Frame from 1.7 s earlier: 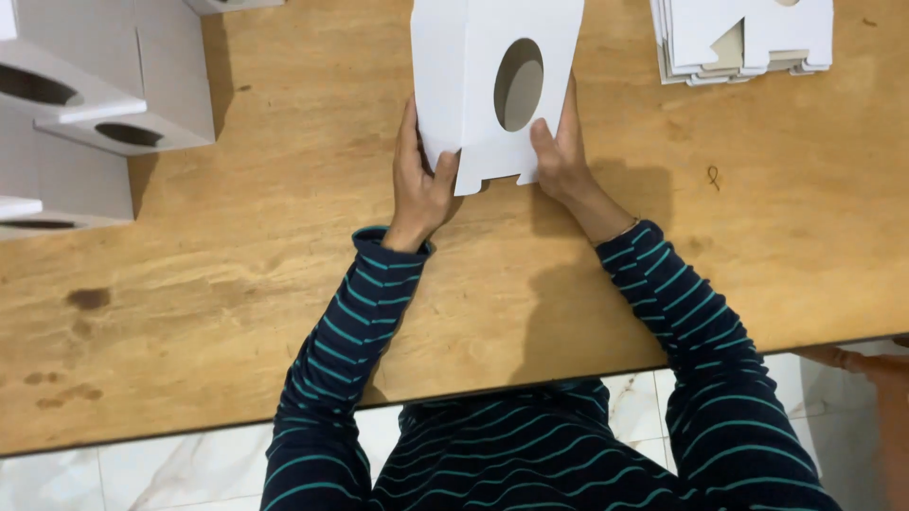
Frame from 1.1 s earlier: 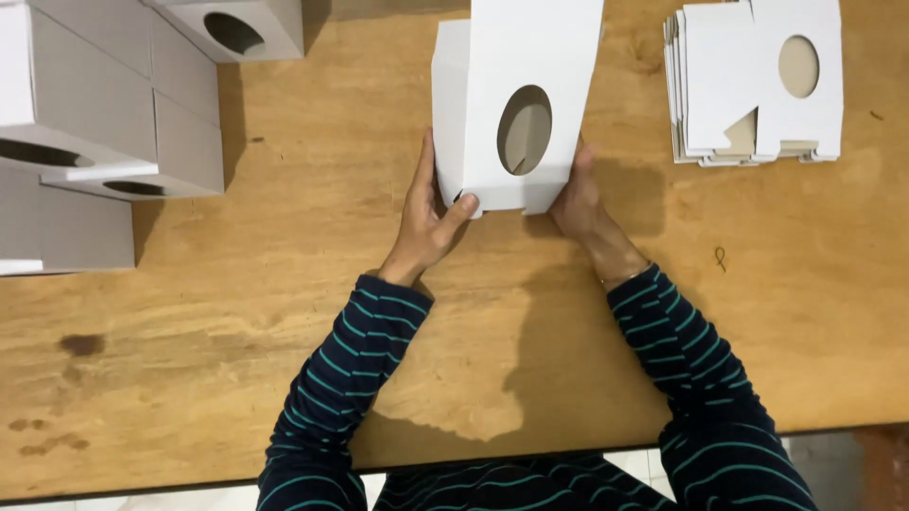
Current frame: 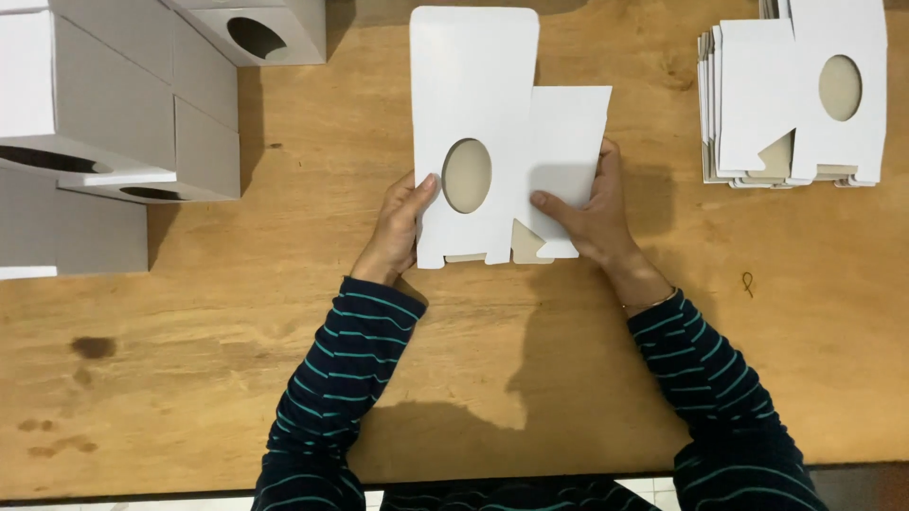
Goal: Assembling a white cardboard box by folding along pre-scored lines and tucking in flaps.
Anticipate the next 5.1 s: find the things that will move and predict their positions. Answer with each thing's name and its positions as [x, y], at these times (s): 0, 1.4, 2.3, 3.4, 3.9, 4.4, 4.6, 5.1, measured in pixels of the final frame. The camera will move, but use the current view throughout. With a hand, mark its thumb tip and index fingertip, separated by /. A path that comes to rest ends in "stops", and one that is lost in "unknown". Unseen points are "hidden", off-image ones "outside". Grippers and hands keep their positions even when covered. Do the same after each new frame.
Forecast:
white cardboard box blank with oval window: [500, 156] [499, 190] [496, 192] [497, 194] [500, 184] [498, 179] [496, 181] [494, 174]
left hand: [432, 175]/[452, 166] [415, 168]/[439, 172] [412, 169]/[434, 170] [413, 172]/[437, 179] [417, 173]/[439, 176] [411, 171]/[436, 177] [412, 170]/[436, 176] [406, 168]/[431, 167]
right hand: [533, 197]/[579, 139] [585, 164]/[574, 200] [585, 162]/[572, 191] [587, 163]/[572, 192] [586, 163]/[574, 202] [580, 167]/[575, 211] [579, 160]/[577, 209] [587, 168]/[579, 206]

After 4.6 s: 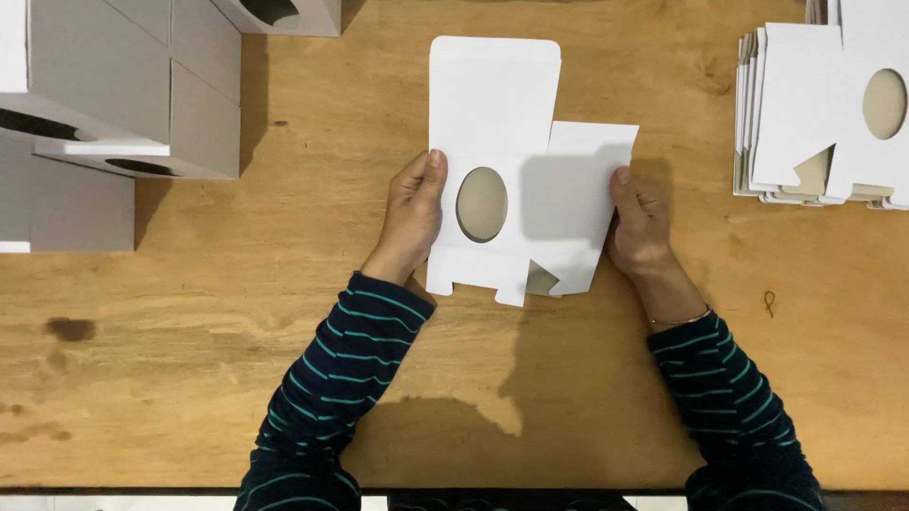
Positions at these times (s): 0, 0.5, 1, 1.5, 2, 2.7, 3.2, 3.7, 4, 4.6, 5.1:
white cardboard box blank with oval window: [520, 179] [516, 171] [522, 161] [523, 137] [535, 126] [548, 121] [562, 114] [558, 114] [560, 116] [550, 125] [544, 119]
left hand: [428, 160]/[453, 168] [421, 156]/[448, 157] [427, 162]/[454, 170] [433, 152]/[462, 159] [435, 164]/[463, 173] [456, 165]/[478, 178] [456, 161]/[474, 186] [449, 157]/[476, 164] [449, 159]/[475, 167] [445, 166]/[468, 175] [443, 154]/[471, 165]
right hand: [614, 163]/[606, 215] [618, 171]/[605, 211] [620, 170]/[604, 206] [622, 171]/[608, 208] [624, 165]/[601, 201] [638, 158]/[595, 183] [639, 157]/[599, 181] [628, 160]/[594, 175] [631, 162]/[596, 175] [629, 161]/[596, 189] [628, 158]/[592, 191]

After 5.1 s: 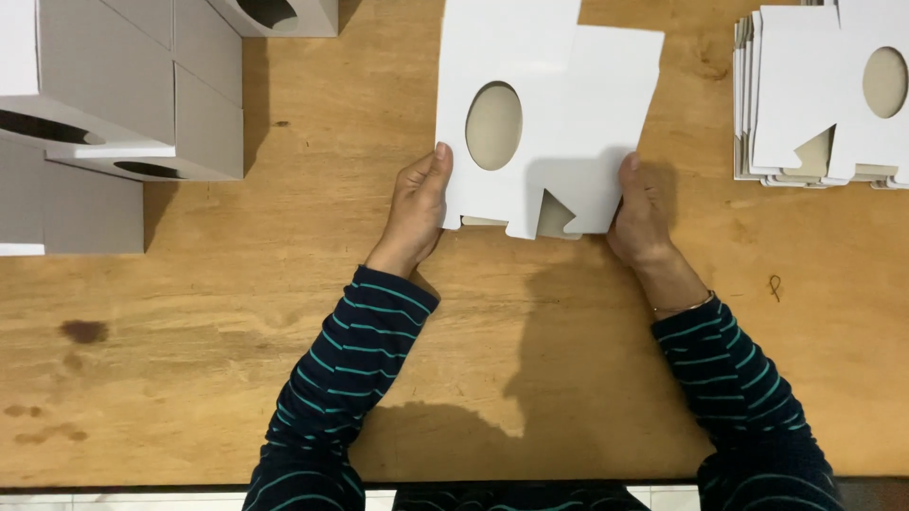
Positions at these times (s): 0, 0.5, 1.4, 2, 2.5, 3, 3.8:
left hand: [442, 148]/[470, 158] [442, 147]/[467, 164] [435, 153]/[461, 168] [432, 155]/[460, 180] [441, 154]/[468, 173] [442, 154]/[471, 162] [443, 152]/[472, 160]
right hand: [624, 142]/[590, 177] [631, 153]/[583, 177] [621, 151]/[602, 187] [622, 147]/[598, 185] [628, 148]/[606, 189] [621, 144]/[599, 185] [628, 146]/[611, 191]

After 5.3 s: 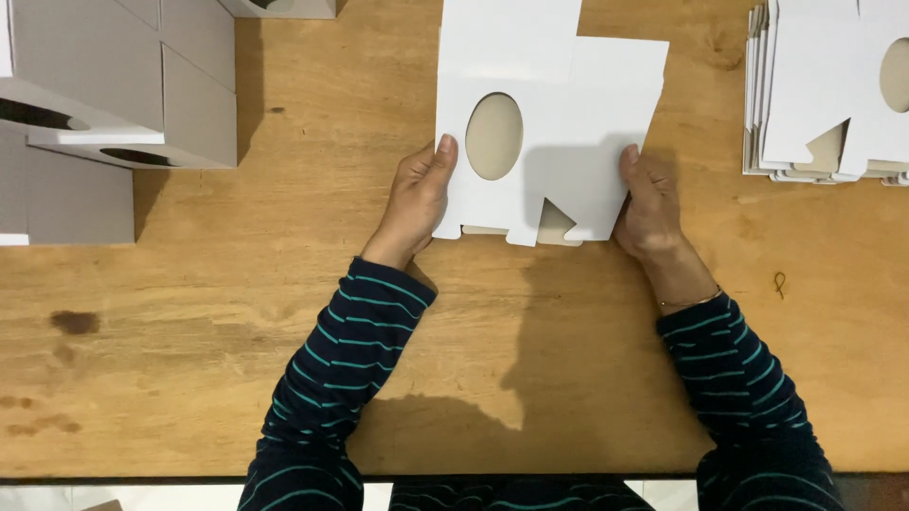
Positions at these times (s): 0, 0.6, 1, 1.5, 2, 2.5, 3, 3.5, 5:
white cardboard box blank with oval window: [541, 116] [538, 118] [535, 127] [531, 131] [532, 145] [530, 159] [531, 167] stops
left hand: [445, 141]/[474, 148] [440, 142]/[471, 151] [440, 140]/[472, 154] [432, 146]/[462, 165] [436, 147]/[464, 164] [434, 144]/[463, 155] [433, 146]/[459, 161] [435, 146]/[461, 160] [436, 137]/[466, 150]
right hand: [632, 144]/[610, 182] [636, 145]/[619, 186] [639, 148]/[621, 190] [634, 147]/[619, 189] [635, 146]/[616, 189] [635, 147]/[624, 193] [634, 142]/[619, 192] [632, 145]/[633, 197] [627, 146]/[632, 200]

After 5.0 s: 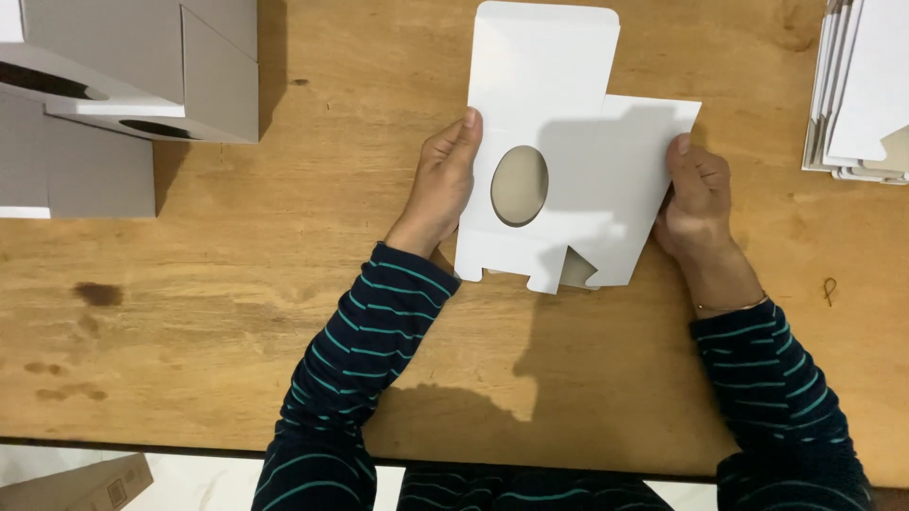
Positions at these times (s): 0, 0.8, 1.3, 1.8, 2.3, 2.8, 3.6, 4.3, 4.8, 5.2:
right hand: [680, 135]/[679, 195] [678, 126]/[675, 189] [680, 129]/[665, 186] stops

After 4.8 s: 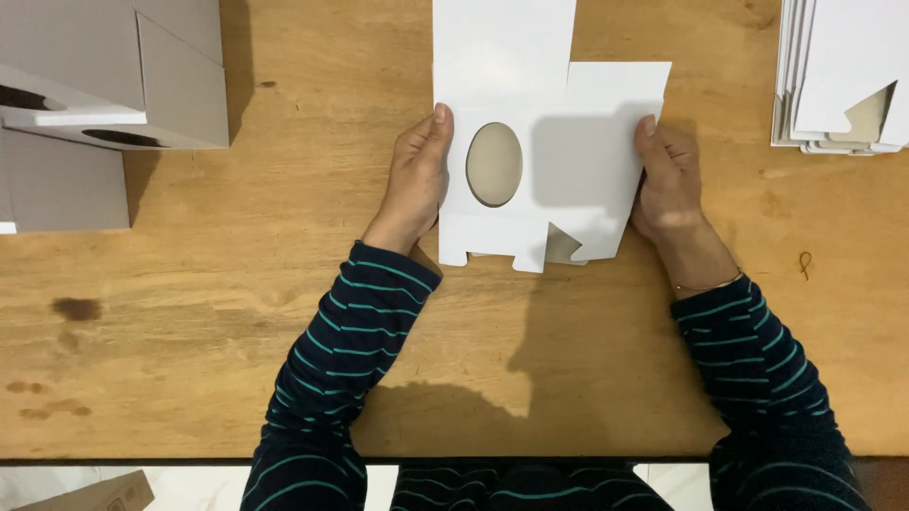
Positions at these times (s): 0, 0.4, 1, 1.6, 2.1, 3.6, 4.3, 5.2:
left hand: [434, 114]/[468, 128] [437, 111]/[471, 122] [438, 115]/[466, 127] [431, 116]/[464, 131] [435, 114]/[455, 140] [444, 110]/[430, 155] stops
right hand: [649, 115]/[639, 167] [653, 116]/[638, 163] [654, 117]/[641, 165] [652, 117]/[639, 166] [627, 129]/[617, 159] [633, 125]/[613, 148] [634, 124]/[612, 150] [622, 141]/[604, 137]

